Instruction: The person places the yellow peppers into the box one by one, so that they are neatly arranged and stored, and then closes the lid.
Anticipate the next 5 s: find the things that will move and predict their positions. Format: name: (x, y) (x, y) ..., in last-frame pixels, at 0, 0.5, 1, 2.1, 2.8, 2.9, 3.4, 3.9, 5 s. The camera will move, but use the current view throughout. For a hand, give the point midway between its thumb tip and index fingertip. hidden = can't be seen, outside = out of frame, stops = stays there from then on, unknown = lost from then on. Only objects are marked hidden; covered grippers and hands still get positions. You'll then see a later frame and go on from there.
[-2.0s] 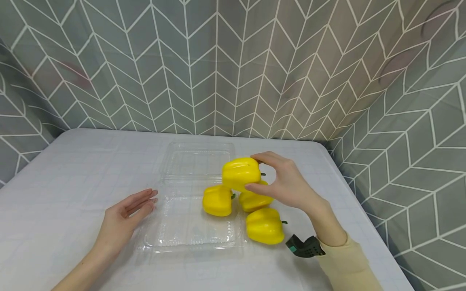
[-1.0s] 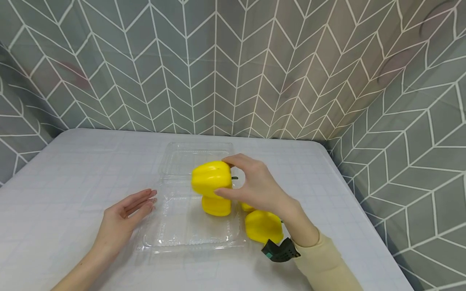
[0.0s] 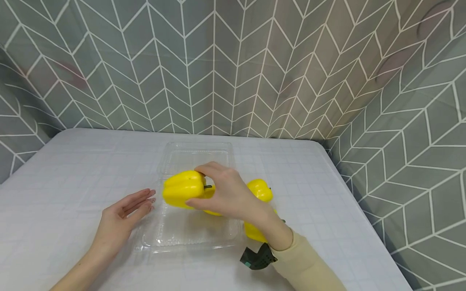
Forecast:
yellow bell pepper: (183, 189) (171, 198) (173, 202) (177, 204) (178, 202) stops
right hand: (187, 190) (174, 198) (174, 199) (179, 205) (182, 203) stops

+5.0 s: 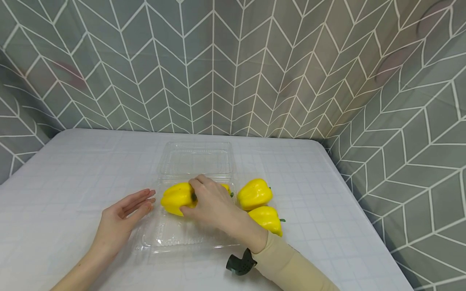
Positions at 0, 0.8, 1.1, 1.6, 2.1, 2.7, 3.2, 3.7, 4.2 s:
right hand: (183, 199) (182, 198) (183, 198) (183, 194) (183, 192) (185, 191) (189, 190) (192, 190) (200, 189)

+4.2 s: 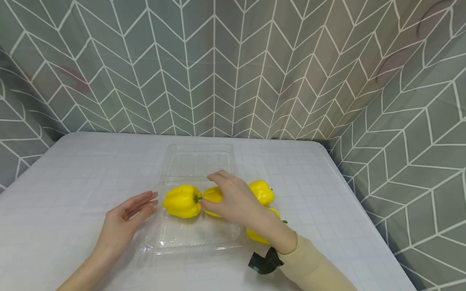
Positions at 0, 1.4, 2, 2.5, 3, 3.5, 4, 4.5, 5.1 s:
right hand: (201, 191) (223, 190) (233, 190) (243, 190) (251, 189) (259, 189) (261, 190) stops

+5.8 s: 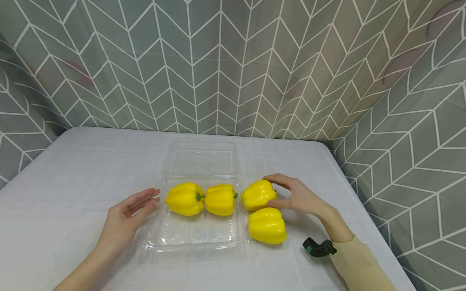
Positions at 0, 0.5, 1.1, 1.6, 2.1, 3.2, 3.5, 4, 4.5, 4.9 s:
yellow bell pepper: (258, 196) (259, 195) (259, 193) (262, 191) (263, 189) hidden hidden (261, 183) stops

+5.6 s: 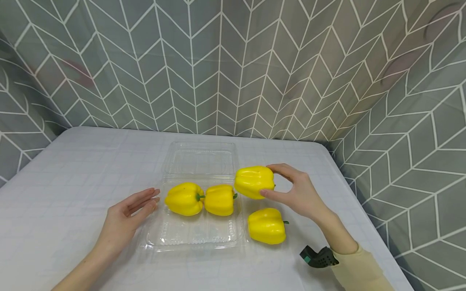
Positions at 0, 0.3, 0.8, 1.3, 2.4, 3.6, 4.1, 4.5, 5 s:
yellow bell pepper: (255, 183) (253, 183) (251, 185) (249, 186) (239, 191) (232, 194) (229, 196) (225, 197) (221, 197)

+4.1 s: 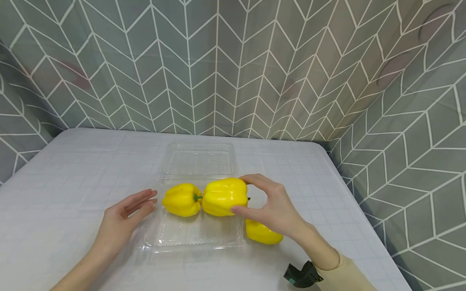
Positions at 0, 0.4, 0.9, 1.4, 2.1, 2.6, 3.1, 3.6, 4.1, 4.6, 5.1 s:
yellow bell pepper: (226, 196) (222, 197) (218, 198) (214, 199) (208, 200) (201, 200) (194, 202) (187, 205) (183, 211) (181, 215) (177, 222)
right hand: (232, 196) (228, 198) (224, 198) (218, 199) (212, 200) (206, 200) (199, 201) (194, 205) (188, 210) (184, 215) (182, 222)

